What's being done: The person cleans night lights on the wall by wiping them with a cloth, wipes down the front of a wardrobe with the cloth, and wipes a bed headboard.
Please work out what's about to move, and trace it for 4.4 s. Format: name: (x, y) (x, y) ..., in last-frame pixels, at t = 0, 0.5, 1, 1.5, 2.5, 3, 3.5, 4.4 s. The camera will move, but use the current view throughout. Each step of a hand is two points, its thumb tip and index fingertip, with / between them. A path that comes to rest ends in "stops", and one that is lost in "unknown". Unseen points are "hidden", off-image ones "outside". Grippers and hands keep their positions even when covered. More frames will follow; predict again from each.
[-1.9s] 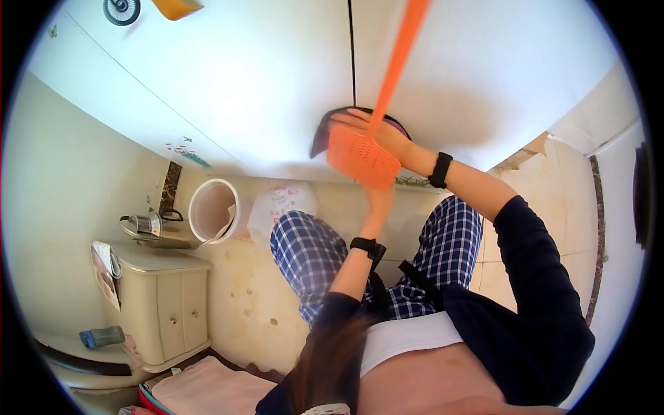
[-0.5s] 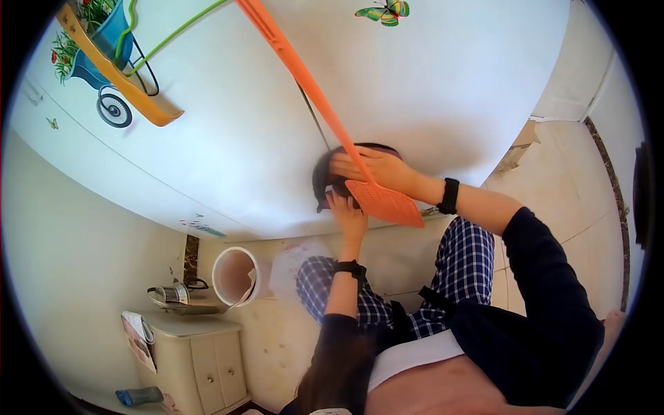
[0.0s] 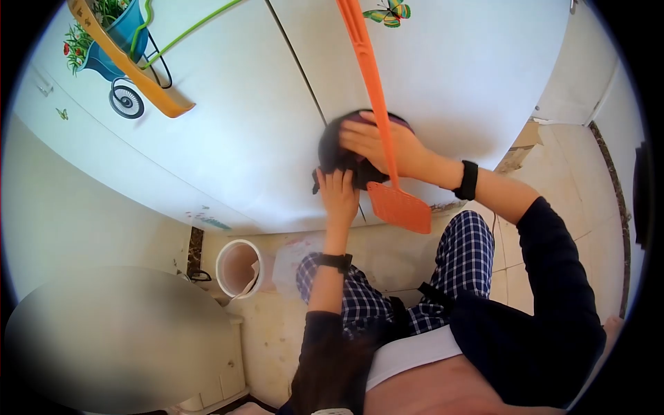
dark gray and purple cloth: (353, 154) (357, 133) (338, 162) (337, 122) (444, 155) (429, 187) (377, 193) (378, 189)
left hand: (353, 182)/(347, 169) (348, 169)/(347, 154) (335, 186)/(331, 177) (334, 159)/(322, 143) (414, 182)/(416, 171) (410, 208)/(414, 198) (381, 205)/(364, 199) (369, 197)/(362, 186)
right hand: (365, 150)/(344, 139) (368, 131)/(345, 120) (345, 165)/(317, 157) (352, 130)/(318, 113) (445, 156)/(443, 139) (438, 190)/(434, 185) (390, 195)/(380, 185) (391, 195)/(382, 185)

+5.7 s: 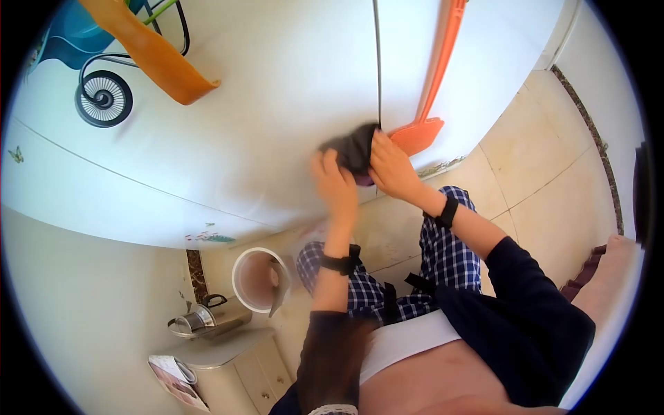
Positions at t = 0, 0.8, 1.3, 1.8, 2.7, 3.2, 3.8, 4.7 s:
dark gray and purple cloth: (355, 151) (364, 122) (376, 125) (382, 130) (387, 94) (369, 51) (507, 67) (492, 64)
left hand: (339, 164)/(331, 148) (343, 142)/(337, 125) (351, 136)/(348, 115) (360, 145)/(352, 124) (363, 131)/(346, 106) (341, 94)/(312, 68) (439, 80)/(438, 49) (417, 100)/(413, 69)
right hand: (369, 166)/(367, 151) (379, 135)/(377, 107) (389, 147)/(388, 114) (391, 142)/(390, 117) (390, 109)/(400, 77) (351, 39)/outside outside (524, 2)/outside

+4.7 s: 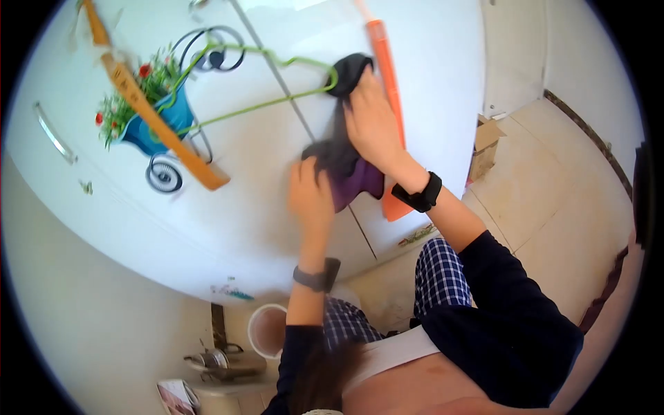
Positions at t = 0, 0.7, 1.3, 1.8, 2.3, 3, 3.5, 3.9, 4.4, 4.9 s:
dark gray and purple cloth: (344, 145) (277, 185) (313, 236) (272, 202) (295, 253) (276, 234) (323, 238) (289, 221) (353, 226) (364, 226)
left hand: (319, 174)/(313, 161) (290, 213)/(279, 208) (323, 248)/(314, 242) (297, 227)/(285, 223) (316, 254)/(313, 255) (318, 242)/(317, 239) (319, 251)/(308, 242) (265, 222)/(255, 215) (348, 235)/(345, 227) (357, 235)/(353, 223)
right hand: (349, 105)/(352, 87) (240, 183)/(232, 164) (294, 233)/(281, 229) (254, 205)/(247, 194) (286, 255)/(270, 252) (275, 242)/(259, 236) (336, 232)/(323, 224) (316, 228)/(310, 207) (364, 239)/(354, 225) (375, 235)/(364, 219)

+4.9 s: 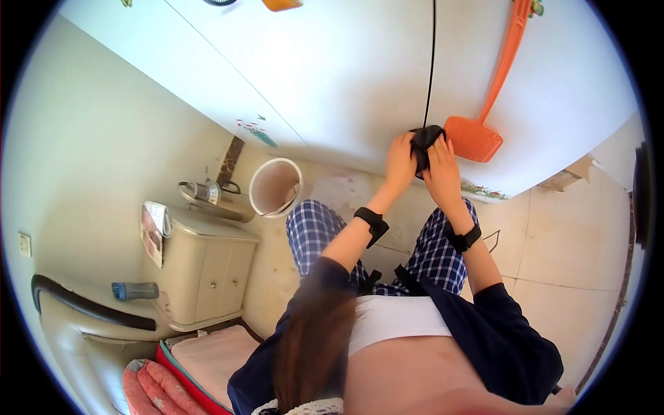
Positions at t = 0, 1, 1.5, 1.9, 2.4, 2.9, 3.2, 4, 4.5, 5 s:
dark gray and purple cloth: (425, 147) (409, 121) (381, 116) (281, 62) (293, 97) (336, 88) (327, 84) (268, 111) (284, 85) (265, 99)
left hand: (412, 150)/(417, 135) (396, 128)/(404, 110) (371, 120)/(376, 109) (283, 75)/(267, 69) (301, 105)/(293, 102) (346, 95)/(329, 78) (338, 89)/(319, 72) (284, 119)/(277, 119) (286, 86)/(264, 78) (261, 97)/(256, 90)
right hand: (429, 164)/(430, 141) (406, 148)/(416, 125) (389, 132)/(397, 120) (287, 72)/(277, 54) (292, 110)/(289, 96) (331, 102)/(332, 77) (322, 100)/(322, 73) (270, 120)/(265, 112) (292, 105)/(292, 83) (280, 121)/(275, 101)

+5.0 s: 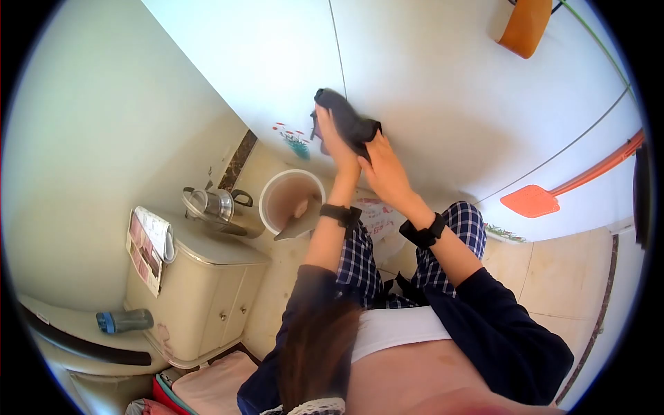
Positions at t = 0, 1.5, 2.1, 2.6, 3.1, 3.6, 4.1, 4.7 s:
dark gray and purple cloth: (345, 123) (426, 79) (315, 31) (422, 81) outside (326, 86) (252, 113) (243, 93)
left hand: (337, 118)/(325, 105) (417, 92)/(407, 62) (308, 17)/outside (425, 78)/(442, 55) outside (339, 78)/(296, 76) (266, 94)/(241, 108) (273, 82)/(245, 87)
right hand: (365, 159)/(364, 133) (418, 110)/(433, 85) (328, 85)/(334, 51) (415, 145)/(435, 117) (319, 26)/(320, 3) (348, 93)/(339, 80) (272, 128)/(265, 125) (267, 107)/(258, 102)

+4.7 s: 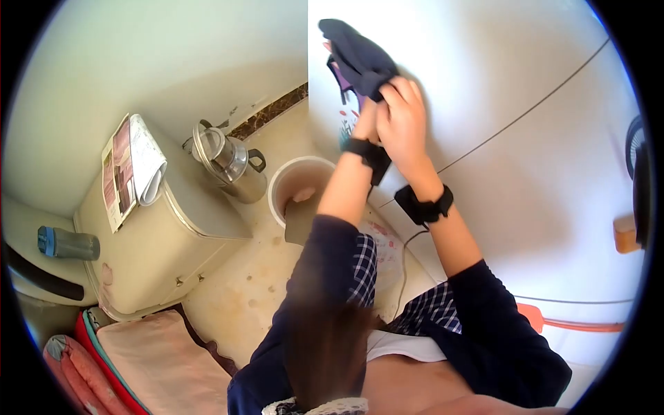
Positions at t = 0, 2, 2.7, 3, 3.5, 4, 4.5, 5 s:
dark gray and purple cloth: (360, 64) (400, 138) (493, 261) (478, 232) (525, 244) (471, 257) (503, 269) (457, 263)
left hand: (393, 75)/(357, 56) (381, 114)/(367, 98) (504, 259)/(517, 259) (480, 241)/(495, 243) (534, 245)/(553, 248) (468, 248)/(484, 247) (514, 272)/(525, 276) (450, 261)/(457, 261)
right hand: (388, 103)/(383, 92) (442, 200)/(442, 191) (480, 284)/(484, 283) (478, 280)/(484, 279) (491, 289)/(500, 285) (457, 307)/(461, 304) (476, 290)/(481, 289) (460, 282)/(462, 283)

